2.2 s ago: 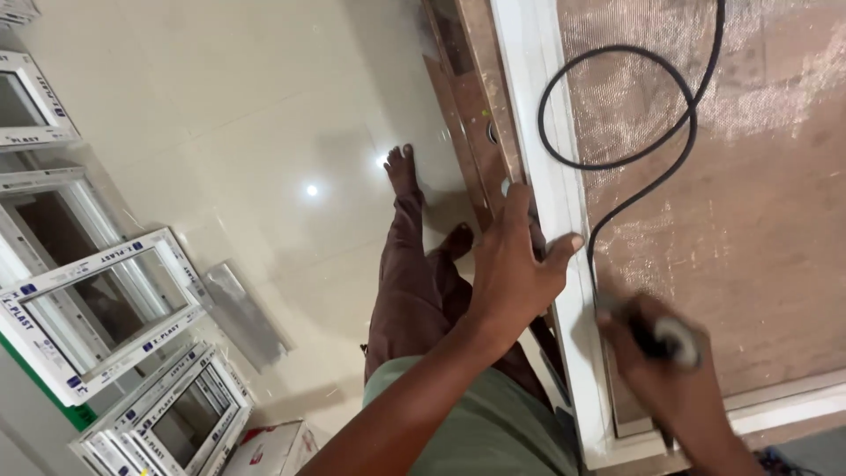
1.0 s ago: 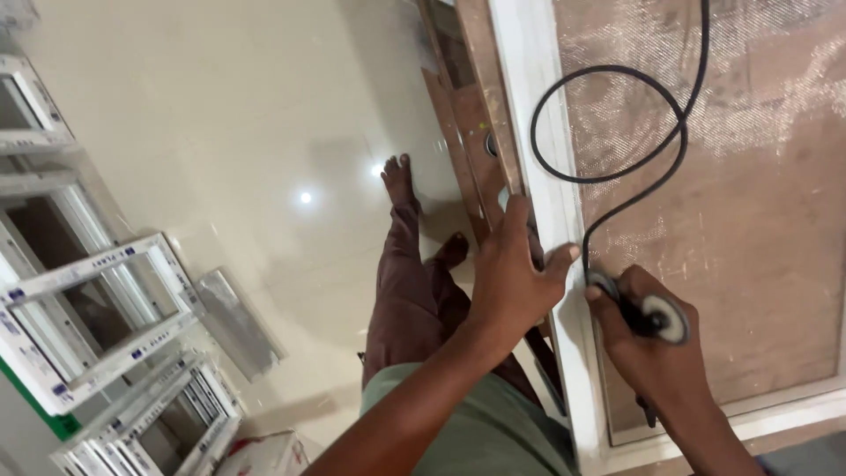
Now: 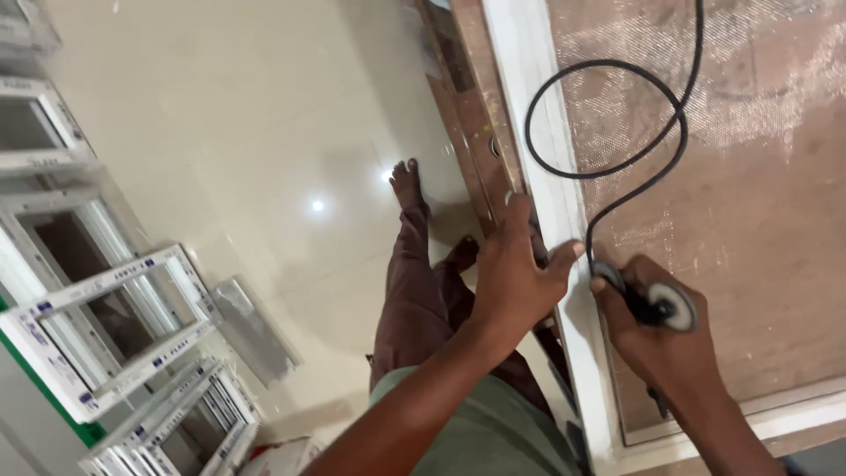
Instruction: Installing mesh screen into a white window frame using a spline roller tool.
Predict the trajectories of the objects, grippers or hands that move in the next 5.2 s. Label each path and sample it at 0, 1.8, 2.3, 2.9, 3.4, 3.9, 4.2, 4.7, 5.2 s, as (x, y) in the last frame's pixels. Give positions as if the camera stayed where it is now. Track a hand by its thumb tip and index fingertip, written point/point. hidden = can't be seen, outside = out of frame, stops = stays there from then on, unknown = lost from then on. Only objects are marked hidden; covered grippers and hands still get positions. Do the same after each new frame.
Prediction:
spline roller tool with two wheels: (645, 304) (615, 355) (621, 323) (624, 308) (626, 303) (628, 303) (625, 293) (624, 294) (637, 302)
black rubber spline cord: (681, 111) outside (520, 89) (552, 104) (541, 103) (560, 82) (575, 30) (679, 6) (579, 82)
left hand: (577, 239)/(535, 198) outside (570, 233)/(531, 246) (579, 220)/(556, 209) (575, 228)/(528, 205) (552, 186)/(544, 134) (555, 115)/(538, 75) (609, 104)/(618, 87) (578, 194)/(515, 144)
right hand: (596, 279)/(621, 297) (586, 330)/(596, 323) (587, 306)/(603, 307) (591, 306)/(615, 313) (594, 300)/(617, 307) (596, 298)/(620, 304) (592, 286)/(613, 291) (589, 287)/(602, 279) (598, 295)/(625, 310)

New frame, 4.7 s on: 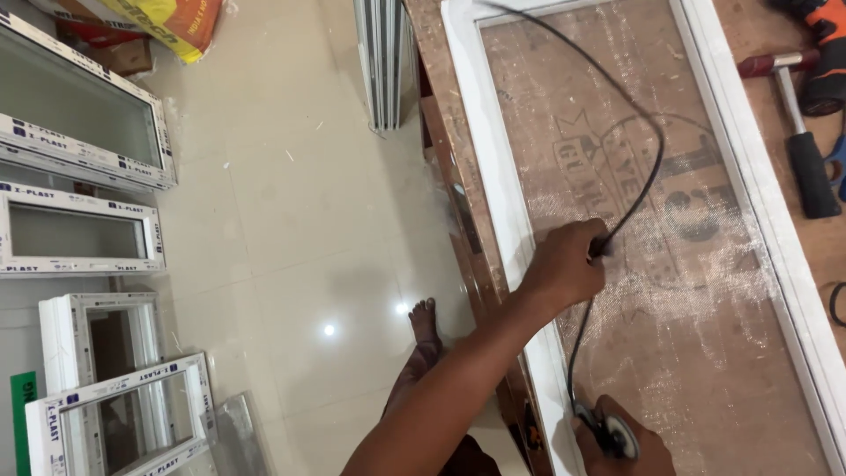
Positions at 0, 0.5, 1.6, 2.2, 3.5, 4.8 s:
spline roller tool with two wheels: (607, 434) (616, 439) (619, 439) (623, 443) (621, 417) (615, 418)
black rubber spline cord: (634, 205) (547, 262) stops
left hand: (589, 260)/(596, 249) (562, 322)/(515, 274) (562, 362)/(532, 340) (561, 365)/(534, 344) (560, 382)/(536, 355) (561, 359)/(530, 359)
right hand: (574, 420)/(587, 416) (581, 426)/(605, 446) (585, 428)/(603, 446) (584, 416)/(602, 430) (581, 404)/(602, 424) (576, 395)/(596, 414)

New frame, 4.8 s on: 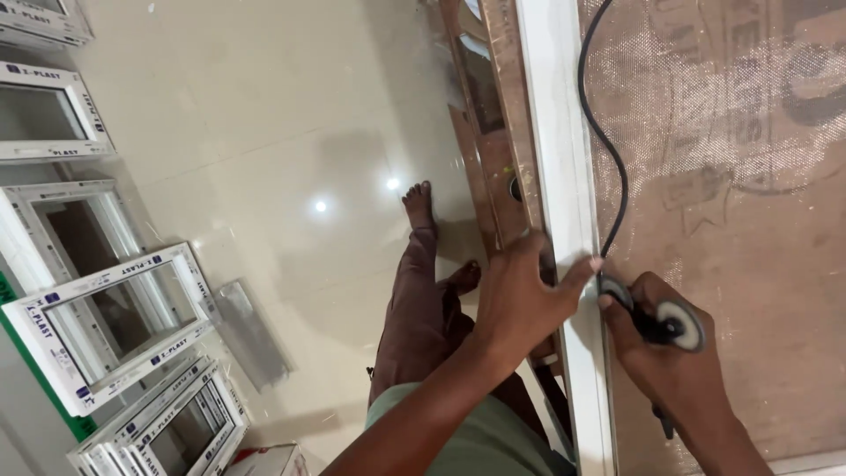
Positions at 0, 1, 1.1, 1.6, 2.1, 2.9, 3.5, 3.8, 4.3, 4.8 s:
spline roller tool with two wheels: (652, 323) (656, 338) (658, 317) (648, 313) (654, 329) (642, 309) (652, 277) (650, 291) (642, 285) (646, 265)
left hand: (592, 260)/(550, 260) (579, 245)/(550, 230) (582, 245)/(552, 228) (578, 248)/(548, 227) (579, 248)/(553, 222) (579, 248)/(551, 216) (583, 254)/(563, 237) (581, 250)/(556, 235) (578, 221)/(549, 209) (579, 223)/(550, 209)
right hand: (605, 298)/(627, 318) (605, 302)/(624, 320) (608, 298)/(625, 315) (606, 308)/(621, 324) (603, 298)/(632, 323) (598, 281)/(627, 307) (603, 265)/(633, 290) (602, 266)/(633, 290) (597, 267)/(628, 294) (598, 254)/(625, 280)

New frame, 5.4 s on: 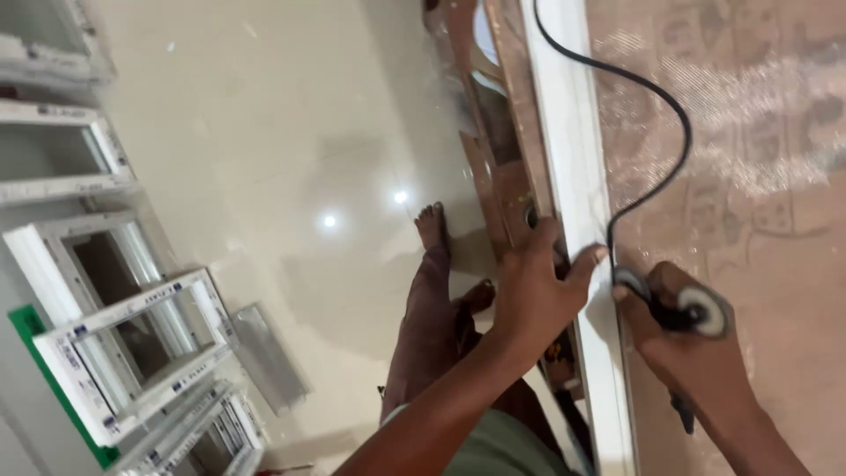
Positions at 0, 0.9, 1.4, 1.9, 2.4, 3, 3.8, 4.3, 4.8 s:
spline roller tool with two wheels: (674, 315) (741, 439) (694, 345) (690, 340) (820, 410) outside outside outside outside
white window frame with mesh screen: (727, 218) (759, 229) (752, 213) (752, 213) (761, 205) (684, 170) (684, 182) (699, 168) (721, 189)
left hand: (594, 244)/(563, 237) (591, 263)/(558, 249) (591, 296)/(566, 284) (594, 294)/(569, 282) (584, 307)/(567, 289) (654, 352)/(662, 279) (632, 417)/(638, 345) (608, 456)/(621, 397) (592, 433)/(596, 398)
right hand: (617, 278)/(648, 302) (703, 419)/(730, 370) (660, 328)/(639, 278) (650, 322)/(629, 273) (784, 396)/(824, 336) outside/(806, 470) outside outside outside

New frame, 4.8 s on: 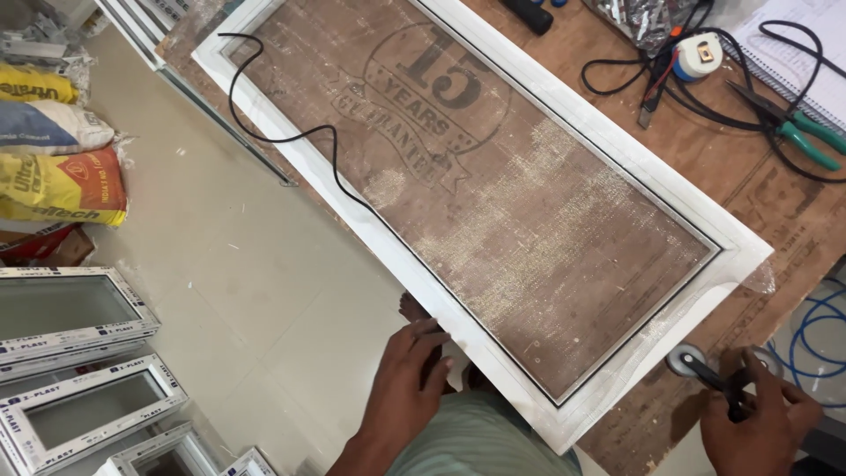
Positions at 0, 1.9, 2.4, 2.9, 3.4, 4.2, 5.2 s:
spline roller tool with two wheels: (726, 379) hidden hidden (561, 259) (429, 235) (437, 243) (475, 272)
black rubber spline cord: (293, 138) (279, 92) (340, 69) (399, 105) stops
white window frame with mesh screen: (473, 175) (490, 154) stops
left hand: (449, 364)/(446, 339) (221, 5)/(212, 8) outside (360, 46)/(336, 24) (380, 198)/(341, 191) (385, 218)/(343, 199) (390, 222)/(343, 205)

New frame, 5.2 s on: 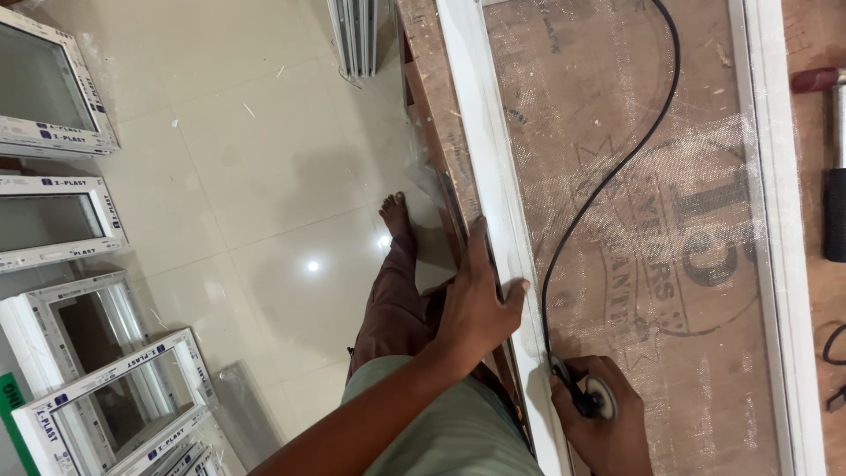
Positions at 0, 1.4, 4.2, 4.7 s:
spline roller tool with two wheels: (582, 391) (576, 330) outside outside
white window frame with mesh screen: (641, 258) (641, 258) (641, 284) (653, 285)
left hand: (523, 282)/(474, 220) (535, 320)/(482, 242) (506, 243)/(454, 152) (523, 254)/(486, 167)
right hand: (555, 382)/(566, 372) (536, 321)/(571, 283) unknown

